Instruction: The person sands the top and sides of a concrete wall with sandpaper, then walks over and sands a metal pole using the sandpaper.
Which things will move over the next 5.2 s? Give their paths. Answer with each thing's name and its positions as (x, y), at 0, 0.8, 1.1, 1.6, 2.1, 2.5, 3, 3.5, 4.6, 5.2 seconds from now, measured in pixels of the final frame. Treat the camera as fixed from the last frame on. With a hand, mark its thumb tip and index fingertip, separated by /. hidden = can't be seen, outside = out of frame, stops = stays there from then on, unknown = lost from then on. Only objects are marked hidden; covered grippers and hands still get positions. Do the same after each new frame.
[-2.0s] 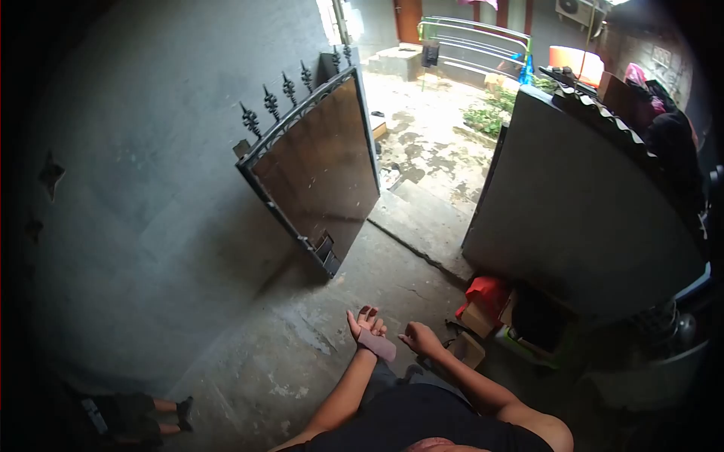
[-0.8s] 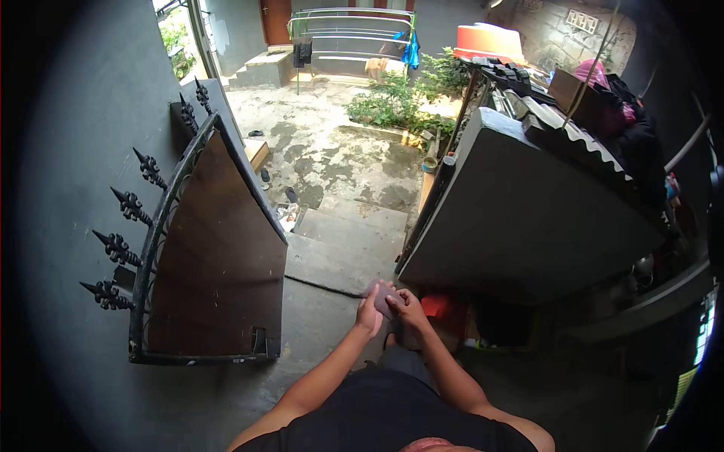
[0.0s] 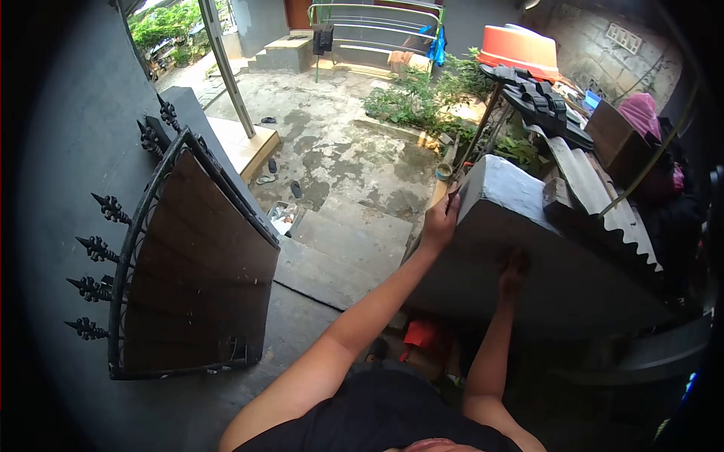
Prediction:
piece of brownish sandpaper: (452, 197) (462, 189) (458, 196) (461, 194) (466, 196) (471, 189) (478, 178) (486, 168) (468, 208) (467, 180)
left hand: (455, 195)/(454, 194) (454, 190)/(469, 187) (449, 202)/(459, 195) (450, 202)/(461, 195) (453, 198)/(474, 200) (454, 197)/(470, 195) (448, 176)/(472, 182) (461, 172)/(490, 171) (464, 231)/(476, 207) (458, 196)/(468, 179)
right hand: (516, 250)/(507, 261) (497, 259)/(499, 256) (499, 257)/(500, 256) (494, 265)/(499, 259) (493, 260)/(500, 256) (494, 257)/(495, 256) (498, 254)/(494, 256) (497, 253)/(494, 251) (414, 384)/(409, 390) (372, 407)/(363, 410)

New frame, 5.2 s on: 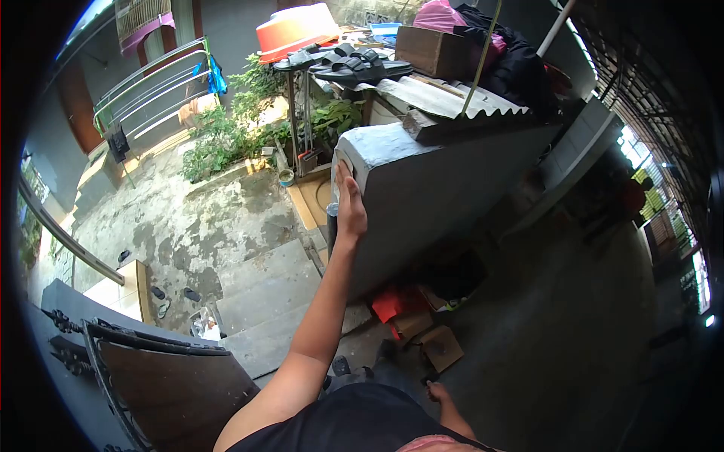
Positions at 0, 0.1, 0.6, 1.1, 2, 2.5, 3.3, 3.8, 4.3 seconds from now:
left hand: (350, 183)/(341, 164) (349, 175)/(338, 160) (345, 169)/(335, 159) (335, 170)/(341, 159) (346, 178)/(339, 171) (344, 180)/(361, 178) (343, 176)/(357, 164) (356, 175)/(345, 168) (358, 183)/(355, 173)
right hand: (426, 380)/(424, 388) (426, 371)/(424, 379) (419, 369)/(418, 377) (419, 362)/(418, 371) (414, 364)/(414, 373) (418, 373)/(416, 382) (428, 374)/(426, 384) (458, 350)/(458, 359) (460, 338)/(458, 348)

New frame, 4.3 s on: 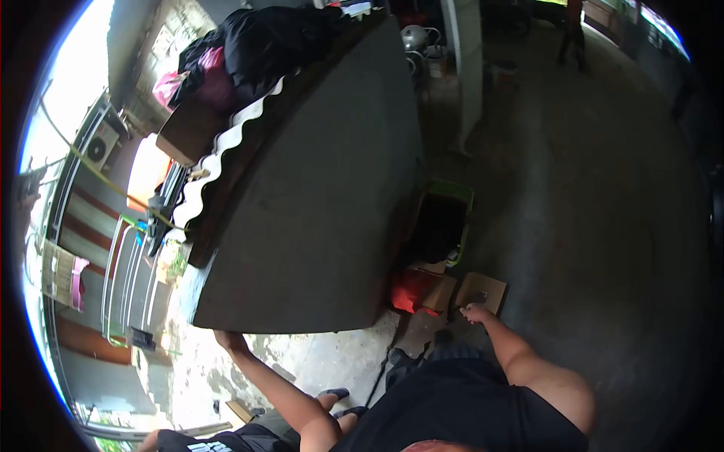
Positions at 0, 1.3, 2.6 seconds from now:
left hand: (215, 317)/(216, 302) (212, 314)/(218, 301) (426, 392)/(420, 371)
right hand: (459, 309)/(466, 318) (453, 381)/(454, 389) outside

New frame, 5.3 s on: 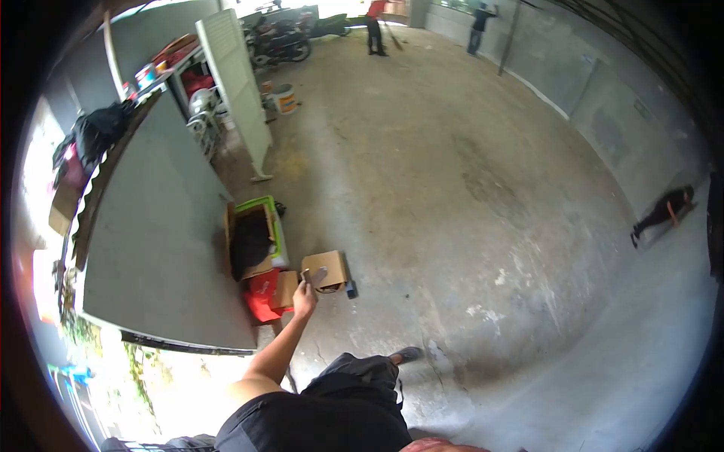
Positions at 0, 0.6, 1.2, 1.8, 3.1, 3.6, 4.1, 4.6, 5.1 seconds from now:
piece of brownish sandpaper: hidden (179, 373) (87, 332) (90, 330) (85, 313) (96, 307) stops

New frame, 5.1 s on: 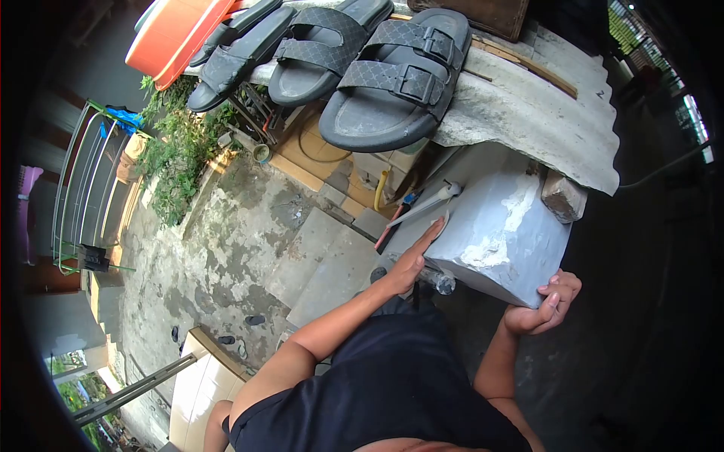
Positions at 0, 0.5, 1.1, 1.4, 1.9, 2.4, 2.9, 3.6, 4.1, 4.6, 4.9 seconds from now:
right hand: (549, 296)/(544, 293) (550, 297)/(545, 294) (684, 292)/(686, 280) (696, 218)/(708, 210) (700, 196)/(710, 184) (641, 273)/(641, 259) (539, 296)/(534, 285) stops

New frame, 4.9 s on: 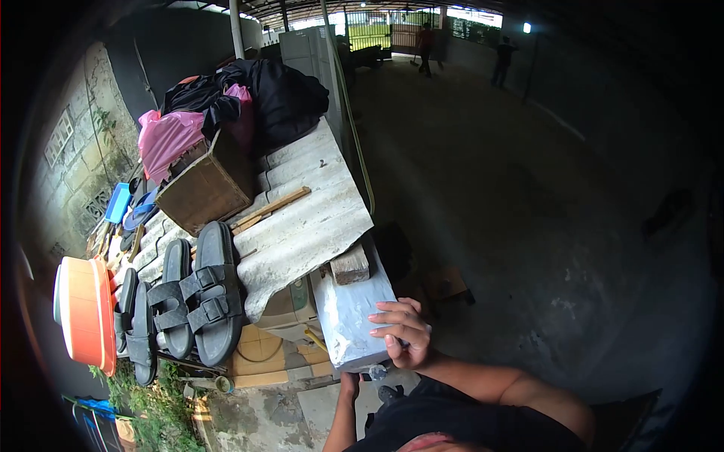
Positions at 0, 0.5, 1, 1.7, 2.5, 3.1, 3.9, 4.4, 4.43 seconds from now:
left hand: (350, 360)/(354, 355) (350, 358)/(355, 353) (342, 357)/(356, 353) (338, 371)/(343, 358) (359, 382)/(338, 378) (368, 400)/(337, 372) (392, 379)/(355, 363) (417, 371)/(361, 361) (418, 371)/(361, 361)

